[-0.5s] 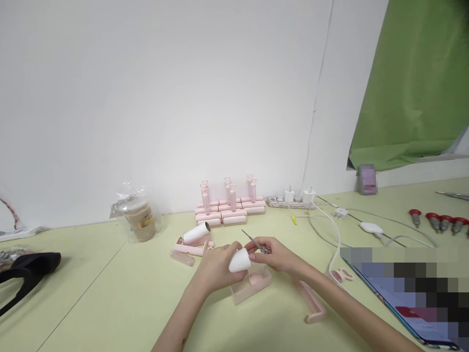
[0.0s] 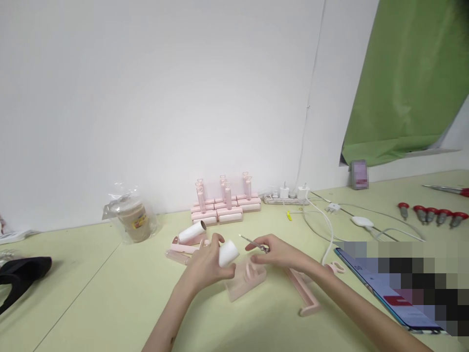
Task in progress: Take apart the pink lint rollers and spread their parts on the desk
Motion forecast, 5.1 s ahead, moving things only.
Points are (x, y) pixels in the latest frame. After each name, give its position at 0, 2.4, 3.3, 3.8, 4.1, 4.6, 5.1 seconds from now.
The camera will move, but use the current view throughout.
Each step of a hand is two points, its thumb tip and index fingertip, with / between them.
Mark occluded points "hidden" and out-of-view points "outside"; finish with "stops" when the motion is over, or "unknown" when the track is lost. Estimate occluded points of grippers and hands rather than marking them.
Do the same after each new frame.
thin metal prying tool: (254, 243) (278, 283) (280, 265) (293, 260) (300, 256) (278, 250) (243, 209)
white lint roll: (224, 254) (237, 228) stops
pink roller frame: (303, 290) (248, 269) (258, 264) (258, 264) (258, 264) (258, 273) (244, 246)
left hand: (232, 267)/(226, 247) (238, 275)/(239, 279) (278, 274)/(275, 275) unknown
right hand: (255, 252)/(249, 249) (291, 282)/(273, 263) (288, 272)/(280, 256) unknown

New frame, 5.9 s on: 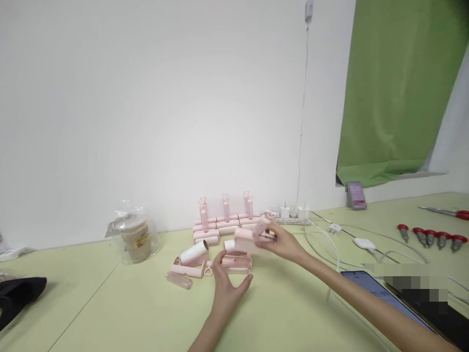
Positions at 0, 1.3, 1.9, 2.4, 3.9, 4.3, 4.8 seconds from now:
thin metal prying tool: (268, 235) (278, 316) (269, 312) (304, 275) (278, 299) (278, 309) (277, 313)
white lint roll: hidden (243, 343) (258, 350) (292, 301) (239, 296) (239, 301) (241, 307)
pink roller frame: (253, 237) (260, 344) (274, 350) (306, 307) (291, 275) stops
translucent pink roller cover: (251, 247) (263, 297) stops
clear pink handle tube: (260, 227) (284, 349) outside (321, 306) (313, 275) stops
left hand: (245, 275)/(227, 253) (260, 338)/(252, 310) (271, 337)/(264, 312) (301, 287)/(288, 283) (244, 307)/(238, 291) (243, 311)/(237, 299) (244, 319)/(238, 306)
right hand: (258, 243)/(257, 232) (284, 326)/(263, 308) (315, 331)/(277, 308) (326, 291)/(307, 274) (280, 300)/(273, 308) (279, 309)/(270, 316) (279, 313)/(271, 321)

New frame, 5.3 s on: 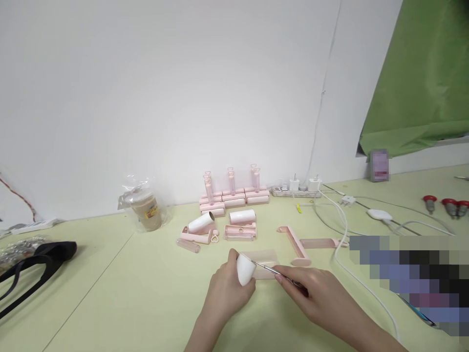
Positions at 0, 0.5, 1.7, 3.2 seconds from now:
thin metal prying tool: (281, 276) (288, 255) (298, 215) (294, 266)
white lint roll: (245, 270) (242, 269) (257, 258) (227, 240)
clear pink handle tube: (317, 243) (317, 243) (317, 243) (273, 256)
left hand: (248, 280)/(243, 269) (246, 279)/(241, 265) (265, 263)/(264, 247) unknown
right hand: (282, 276)/(274, 283) (289, 257)/(282, 263) (288, 222)/(283, 214) (295, 269)/(284, 262)

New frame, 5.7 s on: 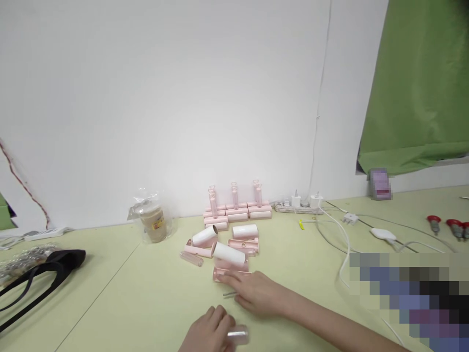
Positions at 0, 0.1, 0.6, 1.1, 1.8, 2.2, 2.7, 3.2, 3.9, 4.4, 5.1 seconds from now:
thin metal prying tool: (232, 294) (233, 283) (239, 224) hidden hidden hidden hidden hidden (285, 299) (276, 294) (262, 298)
pink roller frame: (227, 276) (224, 275) (236, 276) (241, 273) (236, 256) stops
clear pink handle tube: hidden (236, 328) (234, 289) (237, 285) (230, 266) stops
white lint roll: hidden hidden hidden hidden hidden (268, 305) (269, 298) (286, 276) (248, 317) (253, 322) (250, 325)
pink roller frame with heart handle: (215, 220) (215, 220) (215, 220) (214, 220) (273, 288) (270, 291) (281, 318) (294, 297) (263, 325) (269, 329) (266, 333)
translucent pink roller cover: (217, 227) (217, 227) (217, 227) (215, 226) (272, 308) (270, 311) (262, 287) (276, 267) (281, 279) stops
right hand: (241, 300)/(218, 278) (241, 301)/(218, 271) (237, 229)/(236, 224) (219, 221)/(219, 216) (289, 312)/(281, 283) (279, 303)/(283, 290) (298, 314)/(288, 290) (321, 292)/(311, 276) (290, 302)/(279, 293) (297, 307)/(283, 300) (293, 320)/(271, 300)

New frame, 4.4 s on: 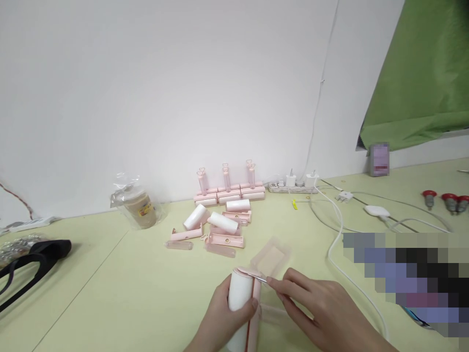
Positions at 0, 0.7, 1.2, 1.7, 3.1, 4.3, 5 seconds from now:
thin metal prying tool: (262, 280) (249, 284) (238, 286) (283, 271) (295, 273) (298, 274) (301, 249)
white lint roll: (239, 306) (236, 308) (212, 310) (240, 269) (251, 267) (253, 266) (259, 258)
pink roller frame with heart handle: (254, 313) (251, 316) (228, 336) (227, 313) stops
left hand: (256, 299)/(253, 287) (256, 301)/(246, 293) (228, 303)/(219, 294) (249, 279)/(241, 264) (254, 284)/(247, 271) (255, 281)/(251, 267) (268, 275)/(258, 260)
right hand: (284, 293)/(269, 286) (279, 305)/(258, 286) (249, 290)/(240, 291) (287, 276)/(271, 268) (295, 273)/(287, 278) (297, 272)/(288, 276) (306, 255)/(297, 251)

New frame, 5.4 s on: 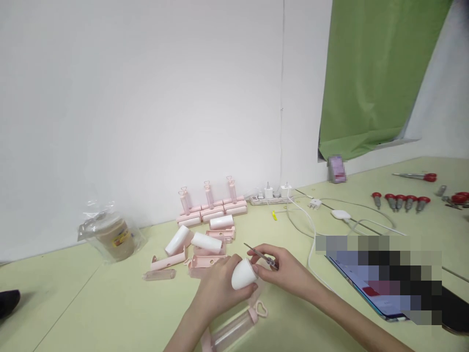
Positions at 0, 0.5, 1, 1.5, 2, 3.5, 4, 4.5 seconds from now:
thin metal prying tool: (262, 255) (261, 261) (259, 262) (264, 240) (258, 222) hidden hidden hidden
white lint roll: (242, 275) (241, 277) (242, 281) (233, 267) (252, 250) (243, 248) stops
left hand: (250, 286)/(243, 274) (246, 289)/(242, 276) (245, 291)/(240, 280) (243, 279)/(234, 265) (257, 242)/(256, 236) (256, 254)/(248, 241) (255, 252)/(247, 241) (245, 247)/(238, 240)
right hand: (253, 265)/(249, 260) (256, 273)/(250, 267) (257, 281)/(249, 271) (261, 246)/(257, 247) (255, 241)/(248, 220) unknown

